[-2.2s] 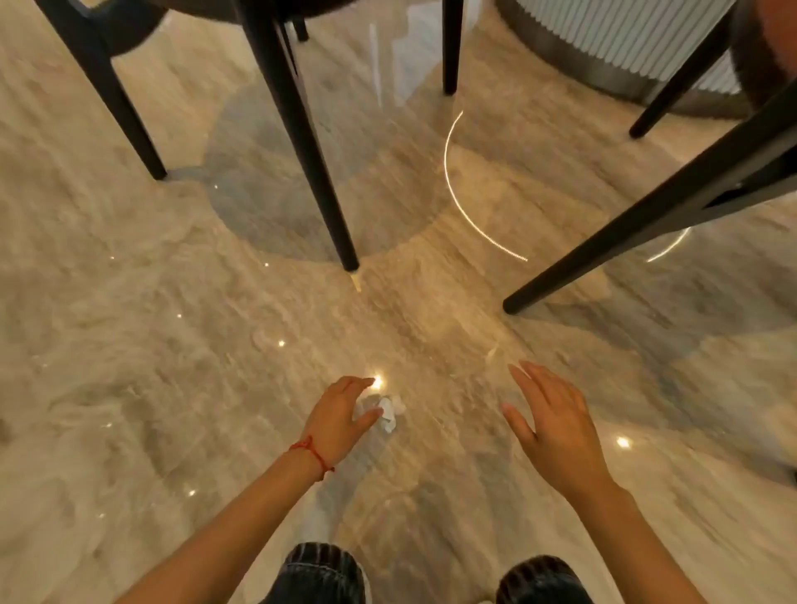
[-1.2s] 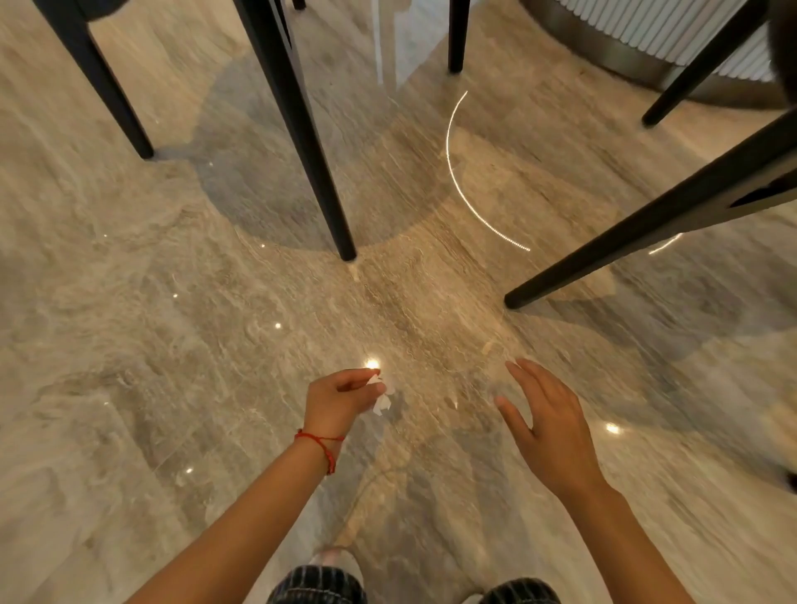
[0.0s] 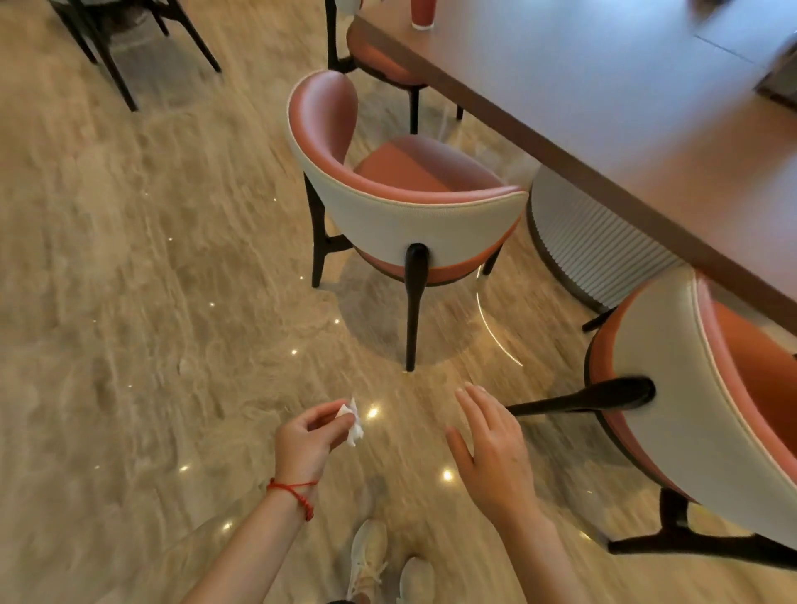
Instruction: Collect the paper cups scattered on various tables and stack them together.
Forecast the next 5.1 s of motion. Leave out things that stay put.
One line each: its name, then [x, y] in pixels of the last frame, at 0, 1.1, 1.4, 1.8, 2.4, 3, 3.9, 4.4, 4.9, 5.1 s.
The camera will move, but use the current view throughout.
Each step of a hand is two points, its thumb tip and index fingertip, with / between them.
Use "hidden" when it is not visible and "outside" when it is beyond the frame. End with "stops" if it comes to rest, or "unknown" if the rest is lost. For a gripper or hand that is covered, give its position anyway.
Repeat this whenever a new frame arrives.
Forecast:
crumpled white paper ball: [351, 422] outside outside [4, 235] [25, 114] [136, 64] [313, 19] [356, 8] [377, 17] [382, 14]
red paper cup: [423, 12] [423, 12] [423, 12] [423, 12] [423, 12] [423, 12] [423, 12] [423, 12] [423, 12] [417, 29]
left hand: [353, 416]/[348, 399] outside outside [8, 235]/outside [31, 115]/[21, 102] [141, 67]/[140, 55] [315, 17]/[320, 15] [360, 5]/[366, 2] [381, 15]/[386, 12] [385, 17]/[389, 8]
right hand: [446, 432]/[458, 394] [106, 387]/[116, 344] [86, 319]/[92, 284] [107, 206]/[109, 182] [112, 114]/[124, 100] [196, 99]/[211, 83] [331, 52]/[352, 49] [368, 24]/[391, 29] [403, 44]/[435, 52] [404, 48]/[441, 60]

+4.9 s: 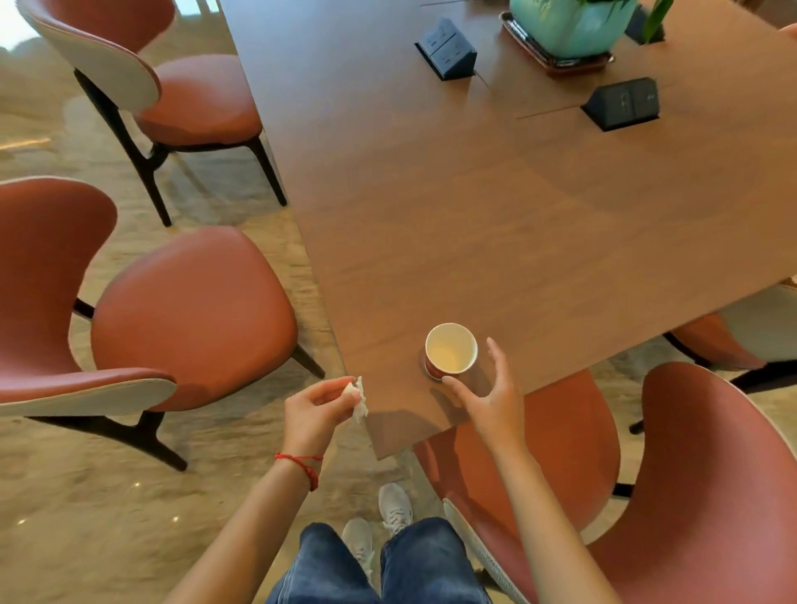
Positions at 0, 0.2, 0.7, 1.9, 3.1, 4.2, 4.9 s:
crumpled white paper ball: [357, 397] [353, 386] [339, 386] outside hidden hidden hidden
red paper cup: [450, 351] [449, 352] [443, 353] outside hidden hidden hidden
left hand: [359, 389]/[356, 377] [354, 380]/[351, 367] [341, 379]/[336, 367] outside unknown
right hand: [442, 379]/[484, 337] [429, 375]/[475, 329] [416, 372]/[447, 337] outside unknown

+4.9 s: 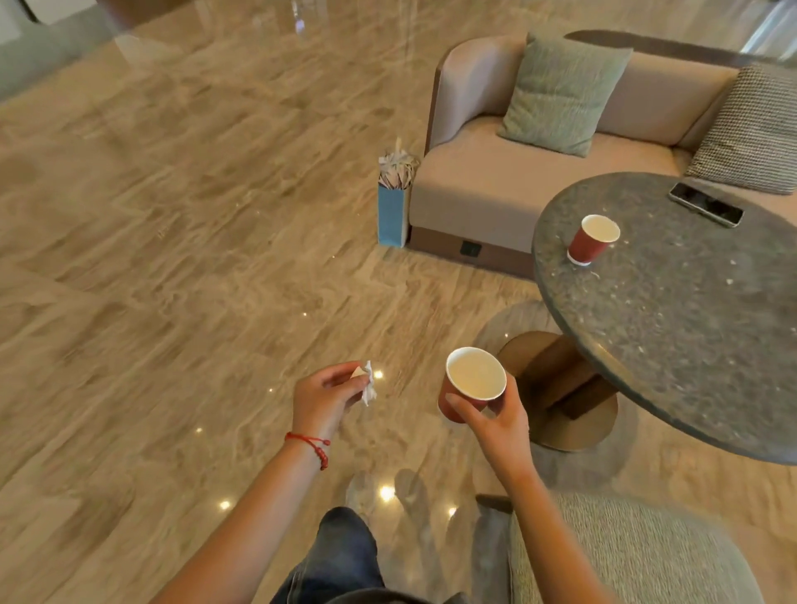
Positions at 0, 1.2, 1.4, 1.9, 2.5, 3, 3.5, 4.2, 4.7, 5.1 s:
crumpled white paper ball: [366, 384] [513, 189] [542, 195] [569, 197] [563, 197] [558, 200] [569, 212] [557, 323] [465, 498] outside
red paper cup: [472, 384] [559, 217] [579, 218] [622, 198] [611, 223] [595, 242] [598, 250] [534, 372] [376, 559] outside
red paper cup: [593, 239] [593, 239] [593, 239] [593, 239] [593, 239] [586, 243] [579, 248] [519, 355] [377, 519] outside
left hand: [366, 378]/[363, 363] [514, 189]/[519, 178] [546, 192]/[551, 188] [573, 195]/[582, 193] [566, 197]/[575, 193] [561, 200]/[570, 196] [571, 214]/[582, 209] [558, 325]/[574, 329] [467, 506]/[480, 518] outside
right hand: [447, 402]/[477, 370] [535, 221]/[569, 209] [553, 216]/[591, 214] [600, 189]/[640, 204] [588, 220]/[627, 220] [569, 234]/[613, 244] [575, 238]/[610, 254] [523, 345]/[536, 376] [392, 511]/[375, 569] outside

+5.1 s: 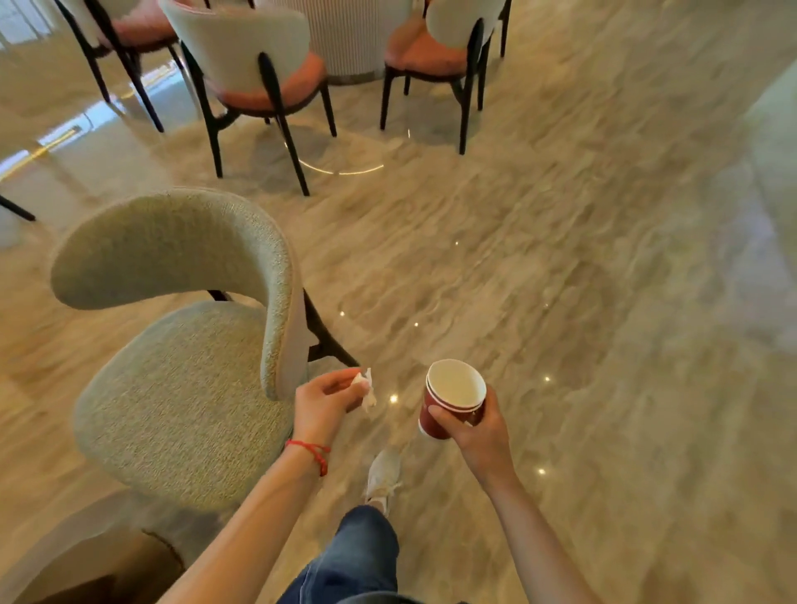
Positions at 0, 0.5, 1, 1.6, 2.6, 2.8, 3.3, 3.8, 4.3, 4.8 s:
crumpled white paper ball: [365, 387] [414, 236] [432, 154] [351, 90] [201, 44] [168, 45] [72, 44] outside outside outside
red paper cup: [455, 387] [489, 241] [499, 141] [394, 71] [231, 19] [194, 15] [94, 11] outside outside outside
red paper cup: [443, 413] [476, 259] [492, 156] [393, 81] [237, 25] [200, 21] [102, 16] [9, 39] outside outside
left hand: [367, 382]/[363, 370] [416, 233]/[413, 224] [432, 152]/[429, 145] [351, 87]/[347, 83] [198, 41]/[191, 38] [165, 41]/[159, 40] [69, 41]/[59, 40] outside outside outside
right hand: [430, 411]/[458, 380] [465, 256]/[491, 239] [482, 156]/[500, 139] [386, 86]/[394, 69] [231, 29]/[228, 19] [193, 26]/[191, 14] [99, 26]/[90, 9] [12, 47]/outside outside outside

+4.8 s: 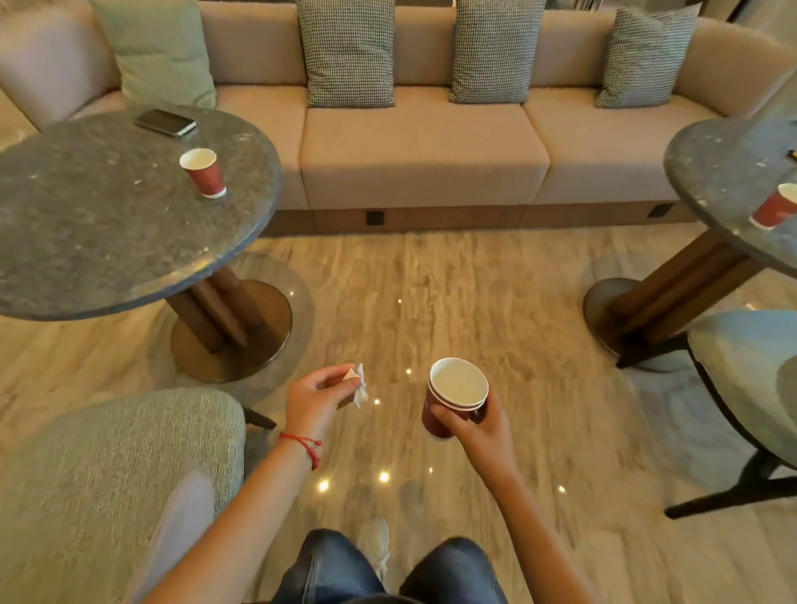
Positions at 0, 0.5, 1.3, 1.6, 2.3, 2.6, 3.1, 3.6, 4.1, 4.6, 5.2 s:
crumpled white paper ball: [357, 384] [370, 260] [333, 172] [308, 169] [241, 190] [209, 191] [194, 203] [196, 208] [208, 185] [293, 140] [418, 96]
red paper cup: [458, 385] [444, 243] [383, 144] [346, 134] [246, 135] [203, 134] [193, 159] [205, 179] [226, 151] [328, 113] [464, 101]
red paper cup: [447, 412] [437, 261] [382, 158] [348, 147] [260, 147] [218, 147] [206, 168] [221, 164] [234, 160] [330, 123] [457, 109]
red paper cup: [203, 173] [203, 173] [203, 173] [203, 173] [203, 173] [203, 173] [203, 173] [220, 169] [235, 164] [328, 128] [449, 112]
left hand: [360, 381]/[355, 364] [372, 255]/[366, 247] [333, 170]/[327, 165] [308, 167]/[301, 163] [239, 186]/[226, 189] [206, 191]/[194, 187] [192, 203]/[179, 199] [195, 207]/[184, 206] [205, 183]/[197, 180] [293, 136]/[287, 135] [420, 96]/[421, 88]
right hand: [431, 412]/[458, 380] [427, 260]/[445, 240] [373, 160]/[385, 141] [341, 150]/[346, 131] [257, 152]/[242, 131] [213, 152]/[201, 131] [202, 175]/[188, 154] [217, 197]/[198, 172] [231, 171]/[225, 148] [321, 129]/[328, 112] [445, 113]/[463, 100]

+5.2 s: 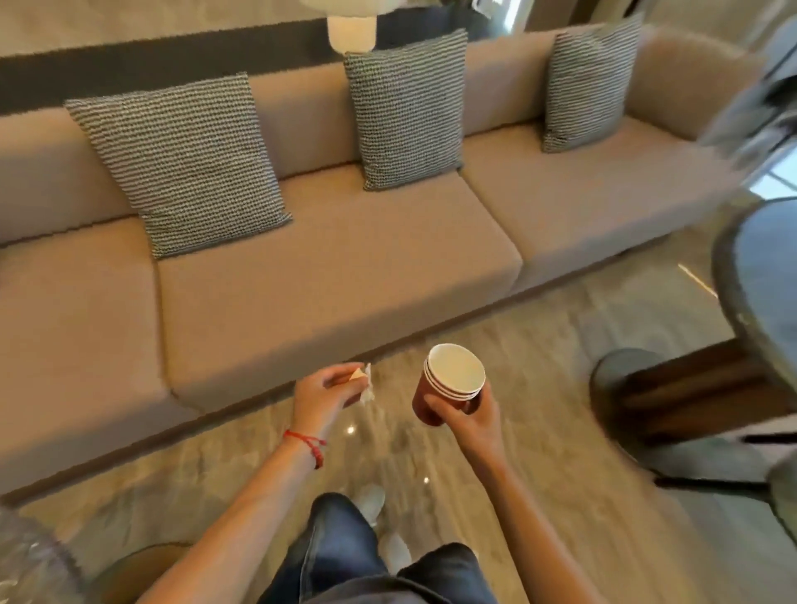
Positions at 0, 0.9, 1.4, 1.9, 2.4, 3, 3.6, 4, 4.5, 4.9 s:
crumpled white paper ball: [364, 382] [613, 393] outside outside outside outside outside outside outside outside
red paper cup: [455, 370] [716, 473] outside outside outside outside outside outside outside outside
red paper cup: [447, 392] [685, 477] outside outside outside outside outside outside outside outside
red paper cup: [435, 406] [660, 474] outside outside outside outside outside outside outside outside
left hand: [368, 381]/[363, 362] [618, 394]/[629, 381] outside outside outside outside outside outside outside outside
right hand: [425, 402]/[453, 369] [657, 457]/[717, 468] outside outside outside outside outside outside outside outside

